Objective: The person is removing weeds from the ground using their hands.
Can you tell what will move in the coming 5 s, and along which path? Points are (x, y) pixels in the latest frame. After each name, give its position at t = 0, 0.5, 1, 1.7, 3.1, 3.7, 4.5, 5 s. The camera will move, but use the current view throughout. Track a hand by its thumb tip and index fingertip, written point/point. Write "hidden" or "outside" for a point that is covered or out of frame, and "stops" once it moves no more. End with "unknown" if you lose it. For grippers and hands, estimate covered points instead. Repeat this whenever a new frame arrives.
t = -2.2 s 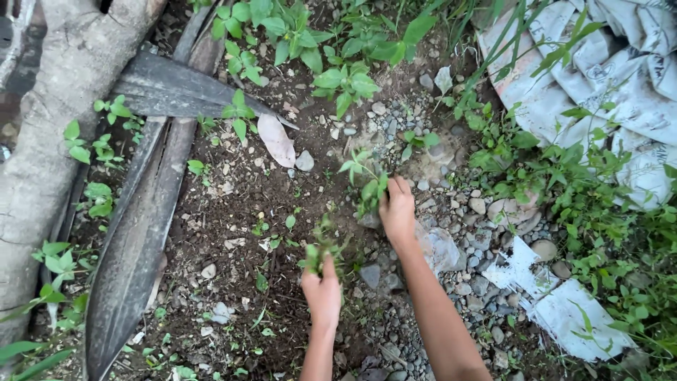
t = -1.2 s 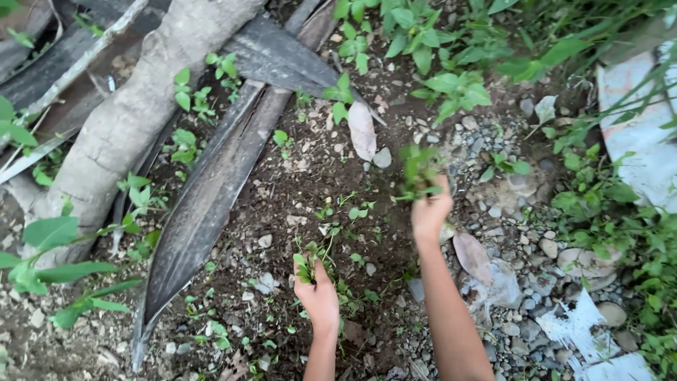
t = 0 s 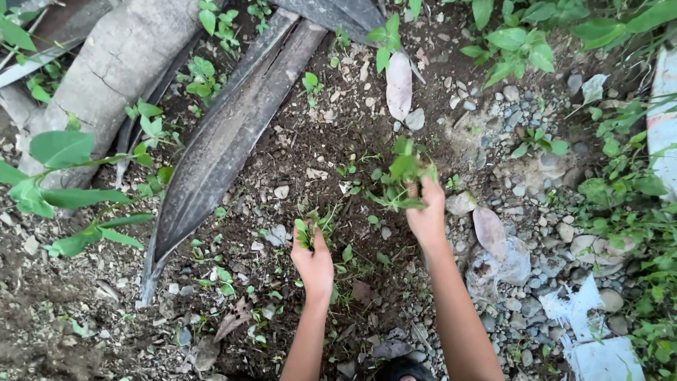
bunch of small green weeds: (312, 229) (310, 231) (309, 236) (310, 233) (334, 274) (422, 270) (456, 332) outside
handful of leafy weeds: (402, 178) (377, 189) (448, 169) (357, 181) (444, 267) hidden hidden hidden
left hand: (318, 231)/(317, 219) (317, 234)/(316, 222) (315, 237)/(315, 225) (315, 237)/(314, 227) (338, 269)/(336, 266) (435, 279)/(430, 263) (474, 327)/(474, 335) outside
right hand: (412, 186)/(406, 174) (390, 202)/(380, 187) (437, 178)/(433, 172) (381, 187)/(373, 175) (450, 261)/(438, 259) (419, 297)/(426, 277) outside outside

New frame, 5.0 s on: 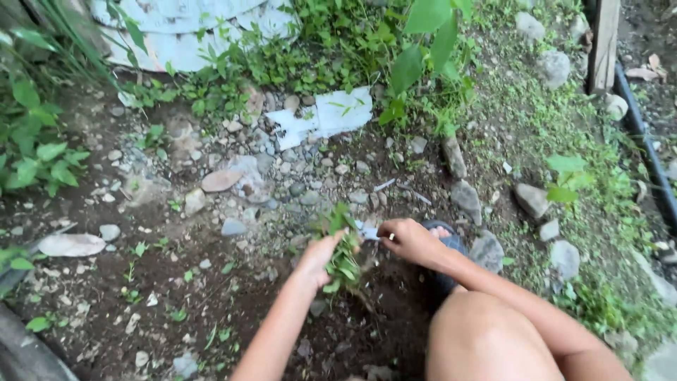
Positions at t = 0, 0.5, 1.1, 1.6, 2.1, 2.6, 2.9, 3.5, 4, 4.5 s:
bunch of small green weeds: (341, 252) (346, 197) (377, 195) (370, 189) (375, 190) (379, 186) (378, 172) (348, 181) (367, 162) (366, 160)
tall broad-leaved weed: (425, 51) (425, 51) (407, 68) (460, 44) (461, 40) (523, 45) (513, 53) (295, 136) (315, 117) (317, 114)
left hand: (344, 231)/(351, 232) (354, 186)/(354, 185) (365, 180)/(369, 185) (369, 174)/(371, 180) (371, 177)/(374, 182) (379, 169)/(379, 174) (381, 156)/(378, 160) (344, 170)/(340, 178) (374, 156)/(371, 163) (373, 154)/(369, 163)
right hand: (384, 239)/(382, 233) (413, 159)/(416, 154) (397, 114)/(394, 104) (401, 100)/(394, 108) (405, 104)/(398, 110) (479, 90)/(473, 101) (439, 117)/(432, 125) (402, 130)/(392, 119) (393, 104)/(393, 96) (389, 99)/(393, 98)

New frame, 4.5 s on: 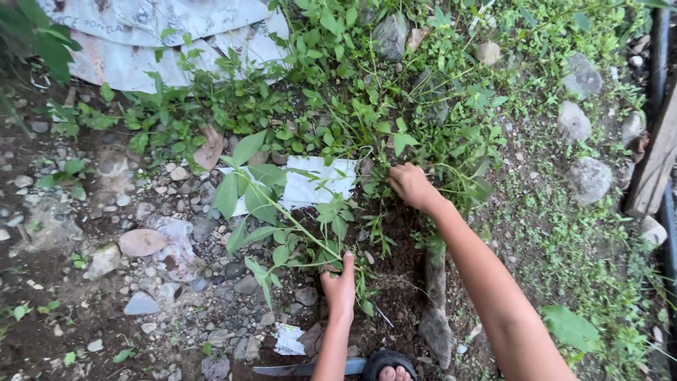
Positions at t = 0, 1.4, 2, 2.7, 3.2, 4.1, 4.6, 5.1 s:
bunch of small green weeds: (341, 256) (340, 255) (338, 257) (330, 260) (329, 260) (325, 265) (301, 248) (284, 263)
tall broad-leaved weed: (280, 206) (279, 205) (279, 205) (274, 204) (273, 204) (266, 207) (257, 202) (216, 221)
small weed sprig: hidden hidden hidden (377, 197) (372, 179) (404, 148) (296, 233) hidden
left hand: (349, 254)/(345, 257) (343, 253)/(342, 257) (345, 253)/(343, 260) (336, 255)/(334, 261) (334, 256)/(329, 264) (331, 260)/(320, 271) (309, 261)/(307, 255) (283, 266)/(280, 268)
right hand: (389, 180)/(395, 178) (402, 174)/(402, 172) (392, 178)/(398, 181) (391, 184)/(381, 160) (378, 187)/(377, 176) (399, 168)/(393, 173) (304, 264)/(311, 251) (349, 191)/(351, 183)

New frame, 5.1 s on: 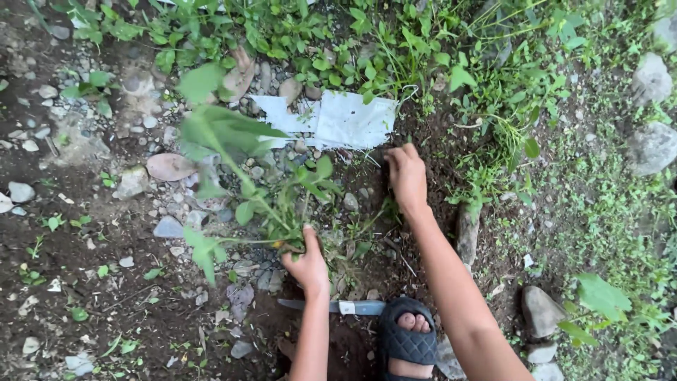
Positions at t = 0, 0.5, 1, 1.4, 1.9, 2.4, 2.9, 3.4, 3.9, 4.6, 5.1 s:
bunch of small green weeds: (307, 224) (264, 226) (255, 225) (254, 225) (252, 227) (253, 224) (268, 225) (260, 225) (257, 223) (257, 225) (287, 226)
tall broad-leaved weed: (241, 175) (195, 187) (188, 188) (191, 189) (185, 192) (189, 191) (204, 183) (202, 182) (195, 180) (205, 178) (234, 176)
left hand: (306, 228)/(302, 229) (271, 233)/(271, 239) (265, 236)/(264, 239) (266, 238)/(270, 241) (262, 239)/(265, 246) (265, 238)/(268, 245) (277, 236)/(277, 239) (270, 233)/(267, 234) (263, 233)/(260, 235) (265, 237)/(260, 236) (297, 236)/(291, 246)
right hand: (388, 157)/(392, 148) (357, 153)/(359, 149) (341, 166)/(341, 163) (304, 174)/(301, 164) (314, 168)/(311, 160) (315, 156)/(314, 154) (295, 252)/(281, 239) (306, 194)/(304, 186) (340, 170)/(339, 166) (320, 222)/(314, 213) (384, 207)/(382, 200)

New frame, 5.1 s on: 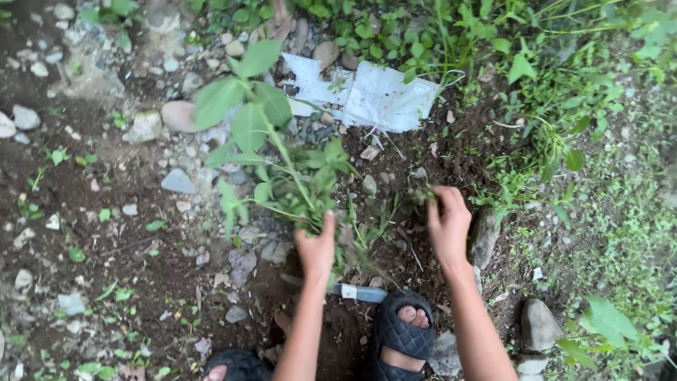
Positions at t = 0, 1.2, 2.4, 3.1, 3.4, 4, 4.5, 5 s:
bunch of small green weeds: (319, 201) (323, 197) (404, 217) (421, 218) (435, 220) (437, 219) (439, 219) (442, 219)
tall broad-leaved weed: (275, 140) (291, 130) (390, 145) (396, 145) (413, 143) stops
clump of short green weeds: (506, 193) (506, 193) (526, 197) (564, 215) (537, 205) (628, 239) (537, 206) (542, 197)
left hand: (330, 213)/(320, 221) (323, 215)/(319, 213) (414, 233)/(407, 226) (434, 232)/(425, 227) (450, 231)/(443, 224) (450, 229)/(443, 224) (453, 229)/(447, 224) (456, 227)/(449, 223)
right hand: (427, 198)/(425, 191) (420, 196)/(421, 184) (501, 219)/(523, 200) (568, 229)/(569, 219) (524, 215)/(542, 198) (611, 232)/(613, 227) (546, 218)/(552, 204) (543, 212)/(557, 193)

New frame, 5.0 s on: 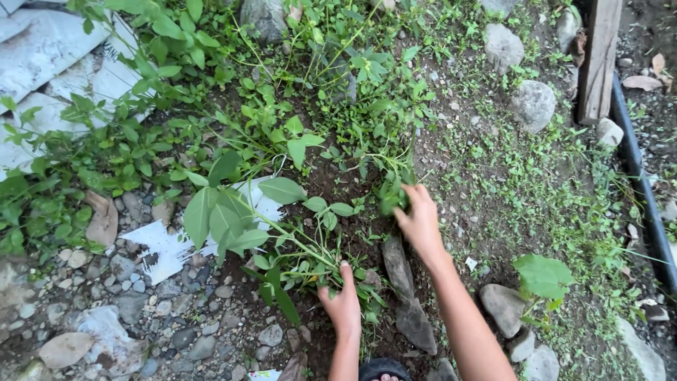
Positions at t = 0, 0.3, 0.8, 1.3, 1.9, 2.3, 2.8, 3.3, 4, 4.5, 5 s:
bunch of small green weeds: (330, 265) (332, 265) (331, 263) (331, 262) (296, 275) (247, 270) (227, 264) (240, 277) (238, 272) (239, 280) (255, 281)
tall broad-leaved weed: (267, 219) (270, 219) (270, 218) (265, 217) (199, 267) (136, 265) (123, 261) (152, 264) (152, 259) (148, 266) (179, 246)
clump of short green weeds: (394, 195) (415, 194) (383, 199) (400, 213) (377, 193) (303, 173) (273, 140) (303, 207) (258, 139) (265, 226) hidden
left hand: (343, 265)/(340, 261) (346, 266)/(343, 259) (346, 264)/(344, 258) (342, 262)/(341, 256) (307, 273)/(307, 270) (256, 265)/(253, 258) (240, 263)/(242, 254) (255, 274)/(256, 268) (251, 273)/(252, 268) (250, 279)/(248, 276) (261, 286)/(261, 283)
right hand: (401, 207)/(399, 186) (402, 199)/(397, 188) (385, 195)/(380, 186) (405, 205)/(399, 204) (383, 204)/(375, 196) (302, 186)/(298, 168) (287, 156)/(275, 151) (305, 227)/(299, 217) (269, 160)/(264, 149) (268, 239)/(266, 240) (279, 263)/(270, 241)

